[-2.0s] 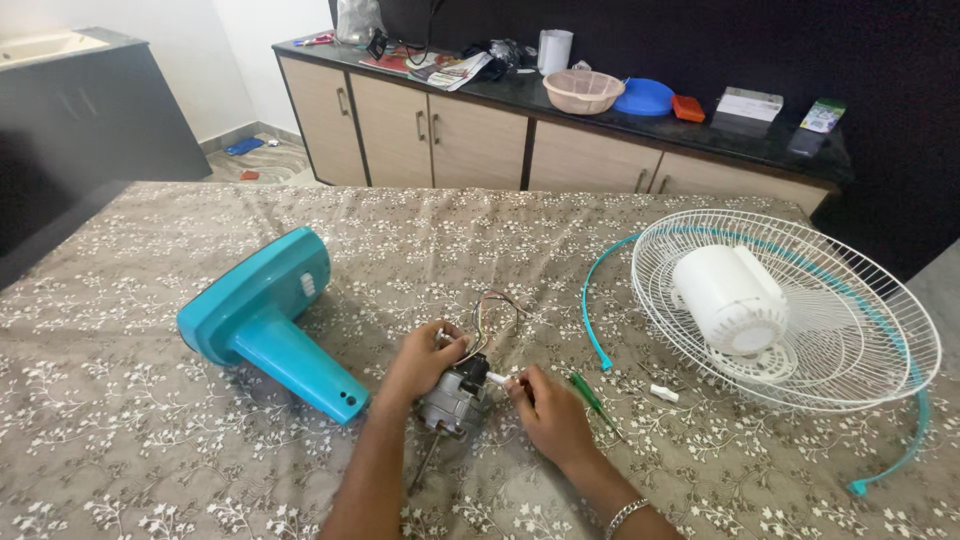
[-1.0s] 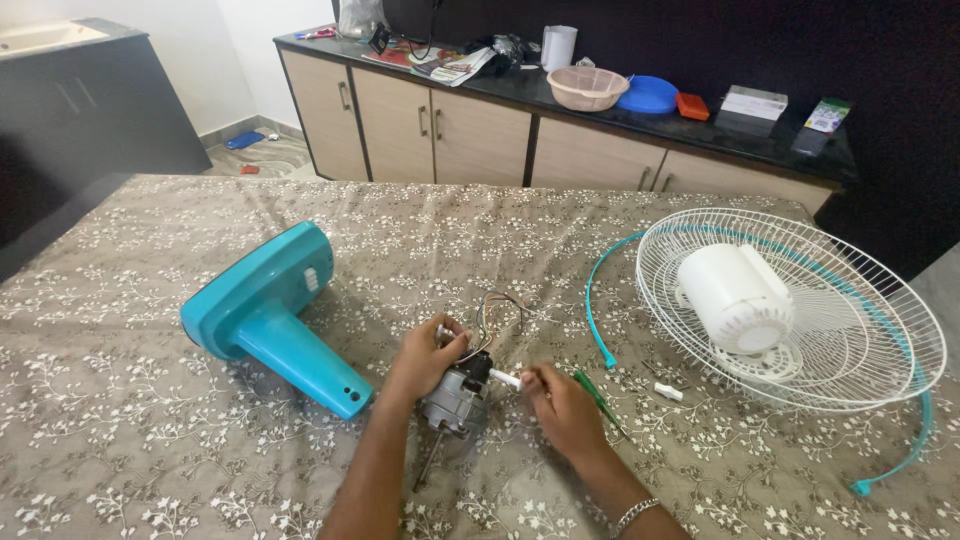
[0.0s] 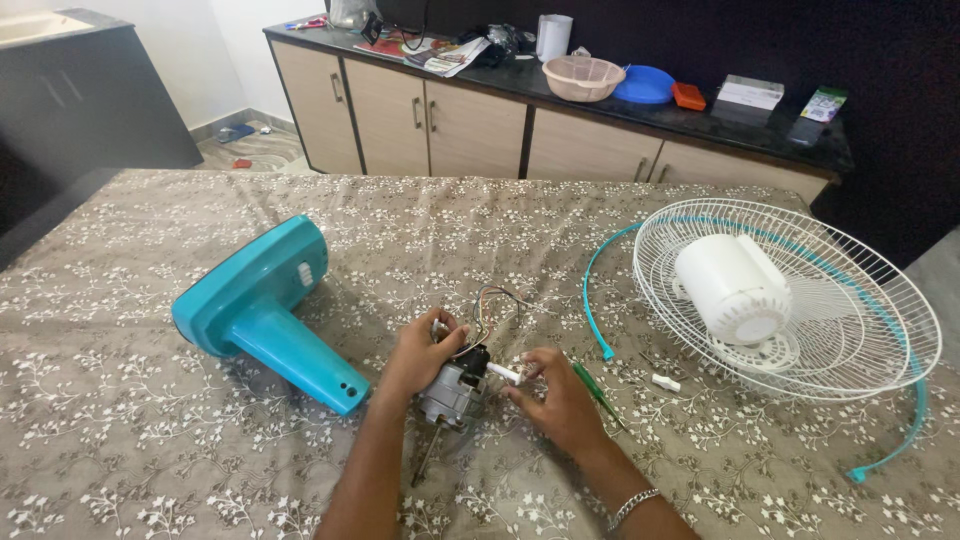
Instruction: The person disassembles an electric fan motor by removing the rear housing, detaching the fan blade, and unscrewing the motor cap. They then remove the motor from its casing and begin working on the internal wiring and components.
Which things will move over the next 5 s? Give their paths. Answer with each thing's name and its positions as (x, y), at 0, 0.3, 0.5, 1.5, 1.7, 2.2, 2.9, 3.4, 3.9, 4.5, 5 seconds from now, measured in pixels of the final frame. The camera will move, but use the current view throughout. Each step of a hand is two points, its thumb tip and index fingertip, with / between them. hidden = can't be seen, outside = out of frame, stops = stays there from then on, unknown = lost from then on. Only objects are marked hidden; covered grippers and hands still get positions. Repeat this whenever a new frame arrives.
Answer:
white plastic oscillation knob: (507, 374) (507, 375) (509, 375) (510, 373) (505, 371) (508, 374) (507, 372) (509, 375) (508, 377) (508, 375) (532, 359)
right hand: (514, 386)/(525, 367) (519, 380)/(524, 379) (511, 387)/(523, 368) (505, 396)/(518, 375) (510, 389)/(513, 379) (509, 389)/(518, 373) (511, 384)/(526, 382) (507, 387)/(520, 377) (508, 391)/(520, 379) (506, 390)/(520, 373) (533, 371)/(544, 368)

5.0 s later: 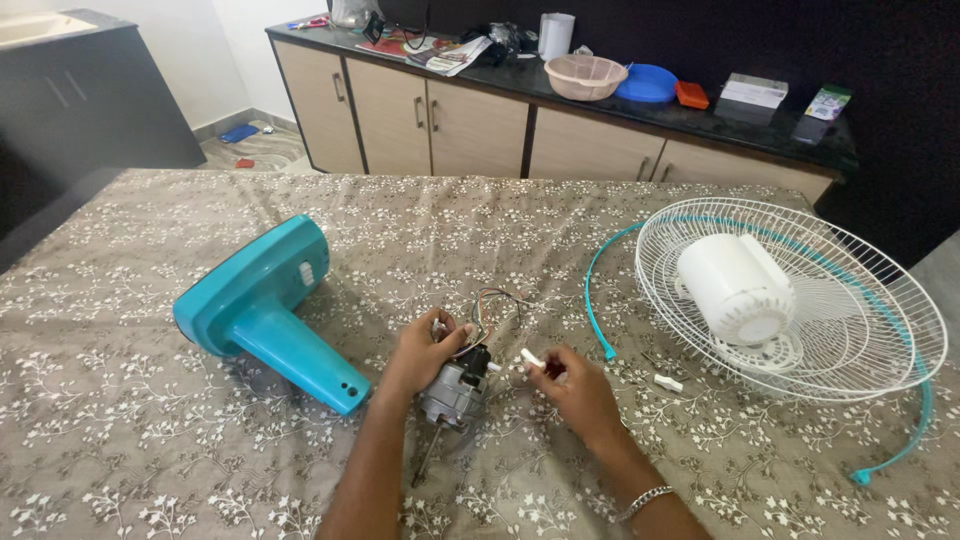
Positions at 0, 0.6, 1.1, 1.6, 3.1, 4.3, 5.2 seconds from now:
metal fan motor with wires: (453, 388) (460, 384) (459, 380) (452, 378) (487, 360) (494, 356) (495, 356)
white plastic oscillation knob: (533, 359) (652, 362) (647, 364) stops
green-handled screwdriver: (596, 391) (596, 391) (595, 389) (578, 363) (540, 364) (568, 352) (546, 395)
left hand: (469, 328)/(451, 337) (461, 324)/(443, 320) (465, 334)/(445, 319) (423, 332)/(396, 316) (467, 399)/(487, 328) (514, 378)/(512, 333) (518, 351)/(514, 342)
right hand: (533, 371)/(545, 368) (641, 373)/(645, 362) (583, 378)/(602, 368) (567, 368)/(573, 372) (518, 365)/(527, 369) (577, 347)/(567, 347) (550, 383)/(527, 383)

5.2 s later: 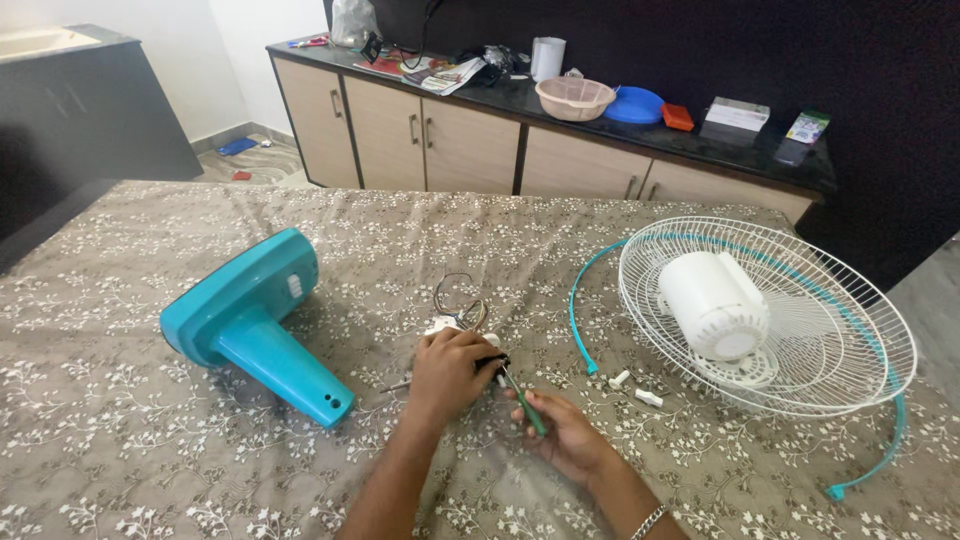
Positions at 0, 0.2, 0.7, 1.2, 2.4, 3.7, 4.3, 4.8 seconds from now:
green-handled screwdriver: (526, 407) (527, 402) (530, 400) (525, 387) (530, 407) (534, 386) stops
left hand: (500, 362)/(496, 354) (497, 357)/(495, 351) (499, 362)/(496, 352) (498, 360)/(499, 352) (501, 366)/(501, 350) (507, 368)/(506, 356) (500, 357)/(502, 354) (504, 364)/(508, 332)
right hand: (532, 394)/(509, 394) (534, 391)/(512, 390) (534, 390)/(512, 389) (527, 385)/(515, 388) (531, 388)/(512, 392) (523, 380)/(521, 383) (535, 378)/(512, 389) (524, 393)/(530, 383)

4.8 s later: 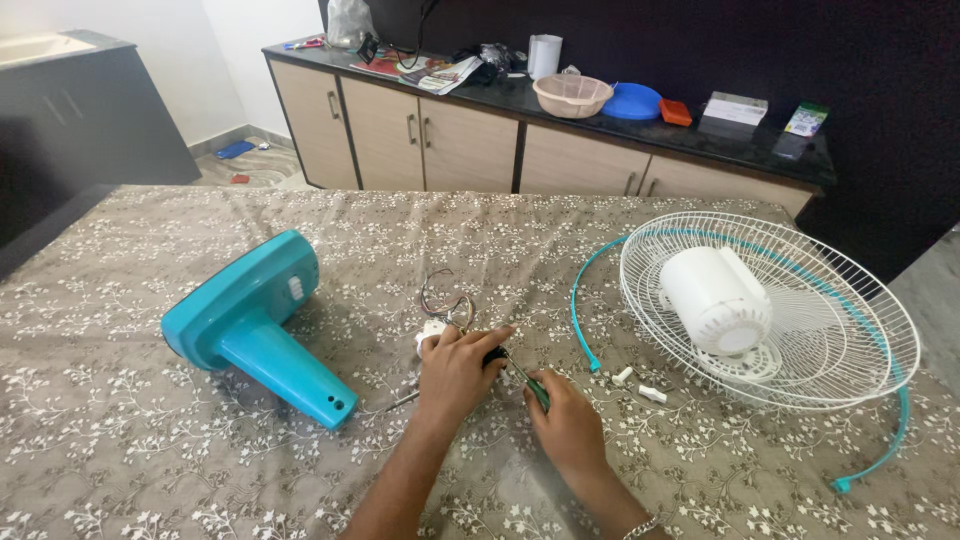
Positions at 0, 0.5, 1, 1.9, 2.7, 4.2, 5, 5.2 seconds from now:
green-handled screwdriver: (533, 387) (536, 391) (530, 388) (530, 390) (523, 400) (523, 376) (512, 372) (511, 365)
left hand: (506, 361)/(509, 329) (502, 364)/(499, 347) (504, 363)/(501, 349) (507, 366)/(498, 349) stops
right hand: (526, 389)/(532, 380) (525, 388)/(526, 387) (520, 388)/(520, 394) (527, 393)/(523, 388) (523, 384)/(505, 396) (521, 373)/(518, 376) (508, 373)/(518, 382) (516, 363)/(509, 377)

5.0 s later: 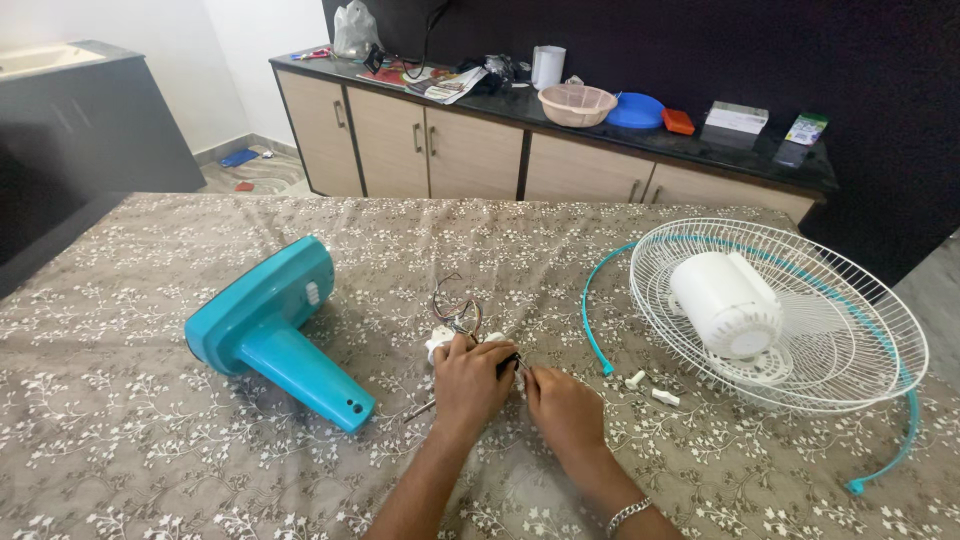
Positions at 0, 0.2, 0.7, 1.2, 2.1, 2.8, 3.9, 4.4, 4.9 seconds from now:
right hand: (526, 375)/(535, 385) (532, 366)/(525, 380) (527, 372)/(531, 360) (526, 369)/(516, 382) (529, 368)/(527, 367) (532, 372)/(535, 374) (524, 370)/(533, 369) stops

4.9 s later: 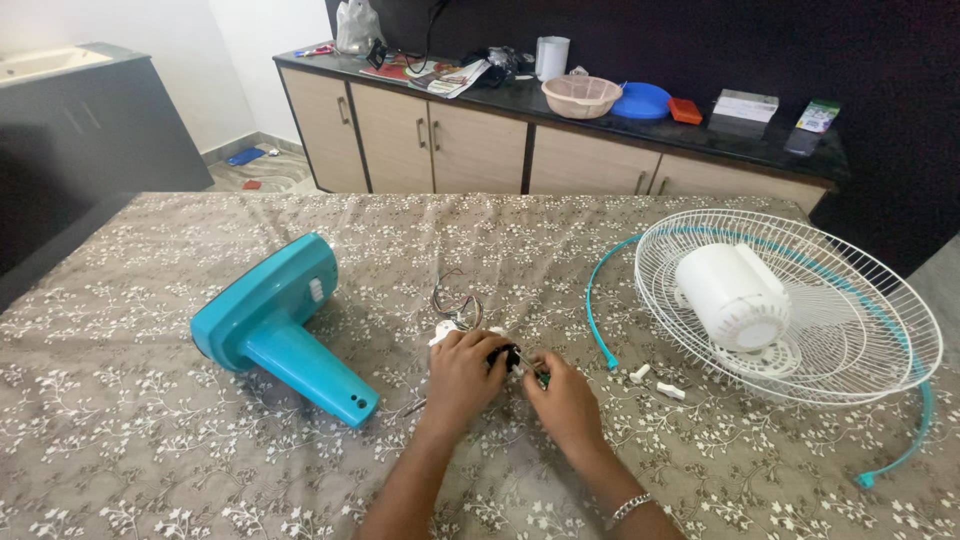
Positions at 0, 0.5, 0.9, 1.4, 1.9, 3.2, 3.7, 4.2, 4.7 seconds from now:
metal fan motor with wires: (492, 360) (490, 366) (492, 369) (492, 371) (493, 371) (497, 392) (506, 380) (490, 363) (488, 362)
green-handled screwdriver: (540, 378) (544, 408) (530, 409) (526, 419) (531, 417) (554, 373) (565, 377) (552, 353) (551, 351)
left hand: (507, 353)/(504, 343) (504, 404)/(494, 344) (501, 397)/(493, 350) (502, 396)/(498, 354) (500, 405)/(495, 347) (500, 427)/(483, 340) (477, 441)/(468, 401) (482, 402)/(467, 361) (461, 389)/(481, 346)
right hand: (528, 373)/(535, 362) (540, 391)/(527, 394) (532, 396)/(517, 407) (520, 401)/(506, 407) (523, 400)/(516, 408) (504, 423)/(523, 369) (501, 415)/(534, 363) (481, 396)/(519, 336) (479, 394)/(518, 337)

